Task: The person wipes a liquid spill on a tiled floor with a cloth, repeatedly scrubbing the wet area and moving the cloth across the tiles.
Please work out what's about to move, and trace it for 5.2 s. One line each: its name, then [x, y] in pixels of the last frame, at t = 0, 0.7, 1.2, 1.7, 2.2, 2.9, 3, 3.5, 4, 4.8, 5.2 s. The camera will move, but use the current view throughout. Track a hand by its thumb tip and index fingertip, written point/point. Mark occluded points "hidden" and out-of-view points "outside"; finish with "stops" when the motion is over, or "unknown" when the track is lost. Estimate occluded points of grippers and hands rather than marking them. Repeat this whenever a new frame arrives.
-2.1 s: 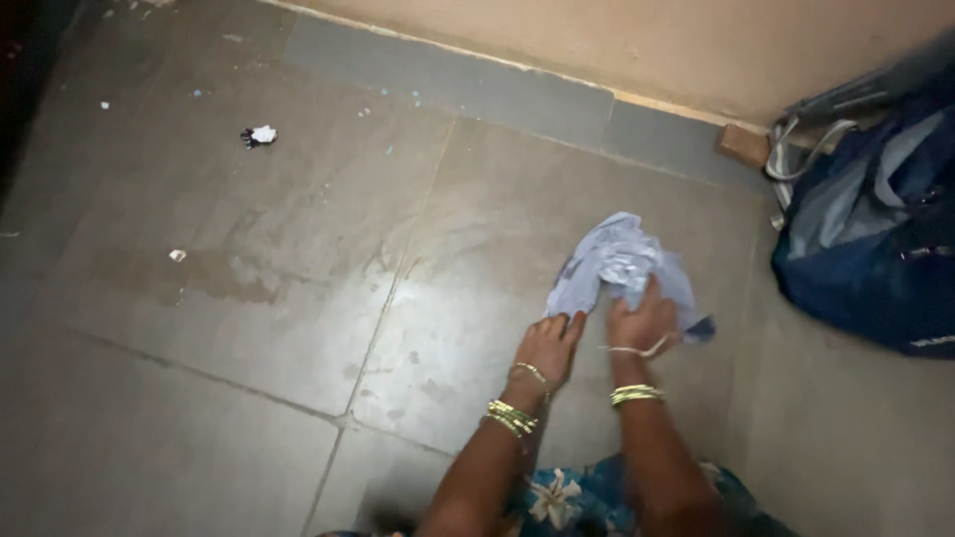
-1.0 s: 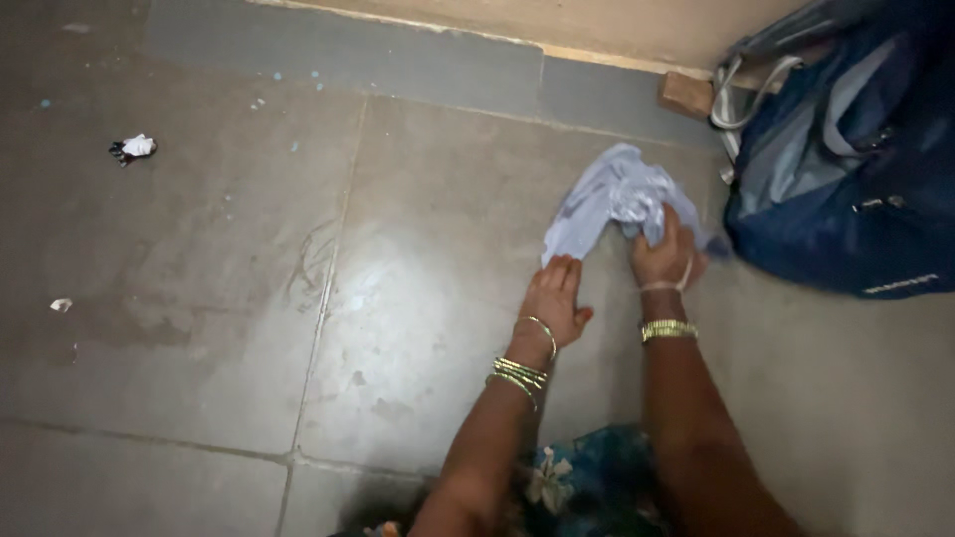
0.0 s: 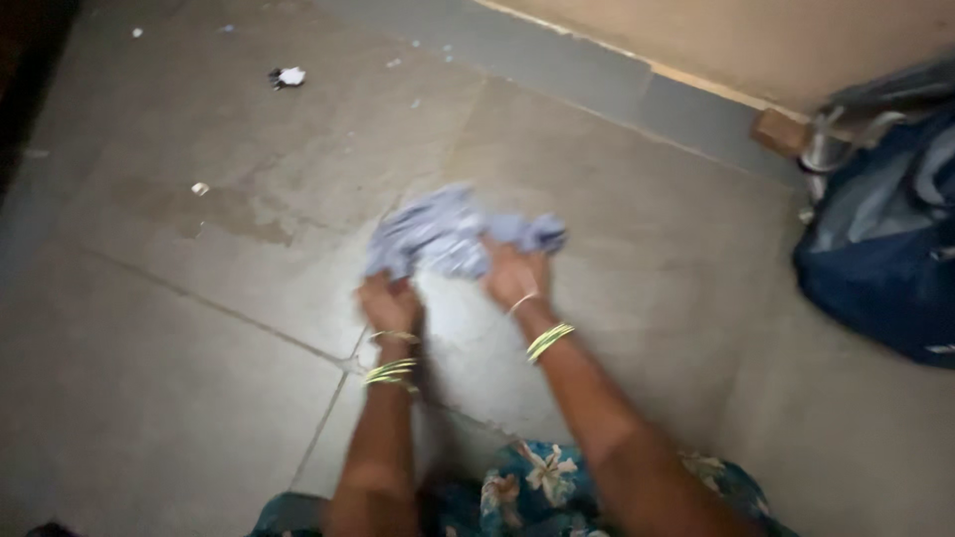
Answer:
light blue cloth: [452, 236] [455, 180] [327, 298] [614, 237] [417, 290] [687, 289] [682, 296] [413, 317] [544, 236] [378, 273] [394, 201]
left hand: [401, 285]/[387, 272] [433, 256]/[430, 248] [425, 327]/[390, 314] [565, 346]/[565, 331] [361, 312]/[358, 305] [614, 357]/[618, 350] [599, 349]/[603, 346] [330, 298]/[333, 297] [474, 299]/[475, 297] [313, 333]/[307, 331] [385, 293]/[371, 277]
right hand: [492, 272]/[484, 237] [451, 220]/[457, 174] [376, 313]/[336, 296] [649, 269]/[653, 242] [447, 339]/[433, 318] [706, 314]/[727, 302] [695, 323]/[720, 316] [429, 368]/[429, 352] [575, 247]/[581, 253] [425, 323]/[372, 313] [434, 216]/[393, 208]

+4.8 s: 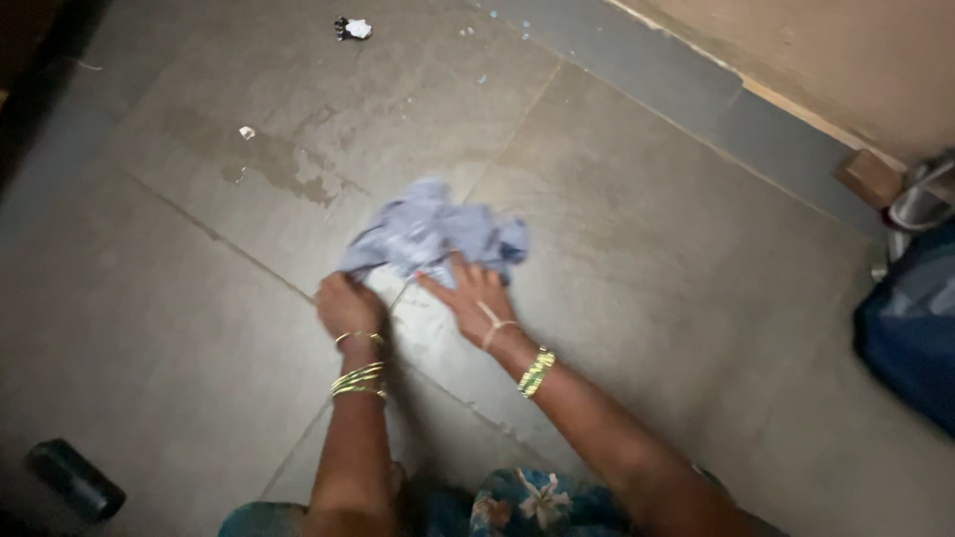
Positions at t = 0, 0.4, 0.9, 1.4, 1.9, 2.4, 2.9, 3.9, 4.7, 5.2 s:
light blue cloth: [430, 236] [460, 164] [758, 221] [714, 301] [443, 297] [632, 249] [555, 261] [708, 271] [519, 212] [779, 332]
left hand: [355, 284]/[350, 281] [433, 257]/[421, 238] [676, 346]/[679, 303] [593, 298]/[593, 297] [362, 268]/[356, 265] [566, 326]/[572, 297] [471, 265]/[465, 263] [618, 343]/[622, 324] [516, 262]/[489, 238] [686, 393]/[695, 358]
right hand: [469, 295]/[419, 275] [500, 188]/[459, 172] [793, 275]/[770, 236] [688, 349]/[707, 312] [457, 374]/[429, 338] [650, 289]/[664, 247] [541, 314]/[560, 272] [718, 317]/[744, 285] [561, 245]/[546, 219] [803, 376]/[824, 356]

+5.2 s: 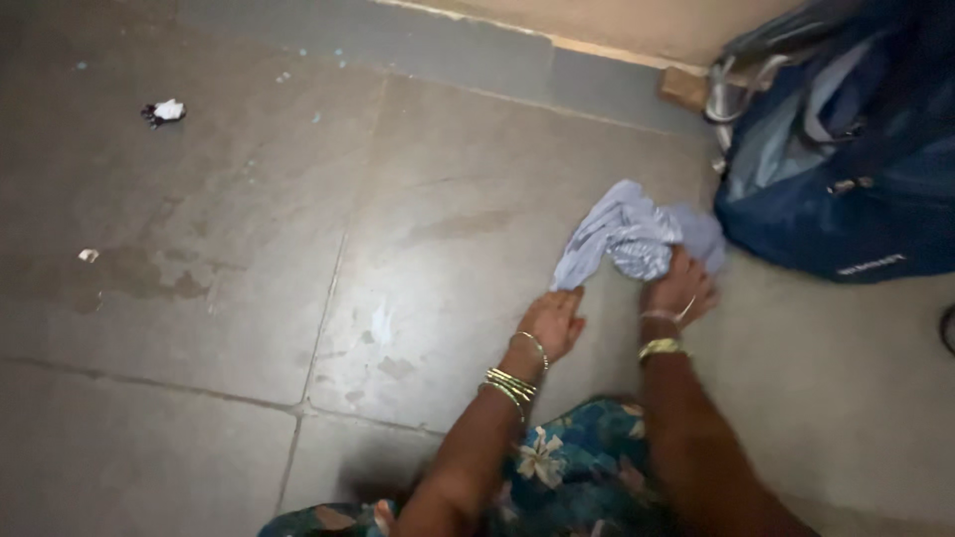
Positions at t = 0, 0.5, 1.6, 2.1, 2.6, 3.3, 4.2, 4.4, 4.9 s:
light blue cloth: [634, 239] [454, 263] [246, 360] [249, 374] [210, 390] [407, 249] [414, 403] [399, 409] [396, 422]
small white scrap: [88, 255] [88, 255] [88, 255] [155, 301] [223, 348] hidden hidden hidden hidden
left hand: [582, 319]/[579, 286] [389, 303]/[403, 266] [260, 321]/[211, 307] [256, 323]/[205, 306] [215, 342]/[139, 364] [465, 289]/[400, 269] [405, 409]/[386, 414] [384, 404]/[359, 401] [439, 339]/[422, 333]
right hand: [668, 267]/[676, 244] [466, 321]/[469, 276] [172, 238]/[142, 238] [167, 255]/[162, 259] [256, 380]/[236, 360] [425, 211]/[411, 202] [456, 394]/[430, 373] [442, 409]/[429, 383] [451, 306]/[444, 309]

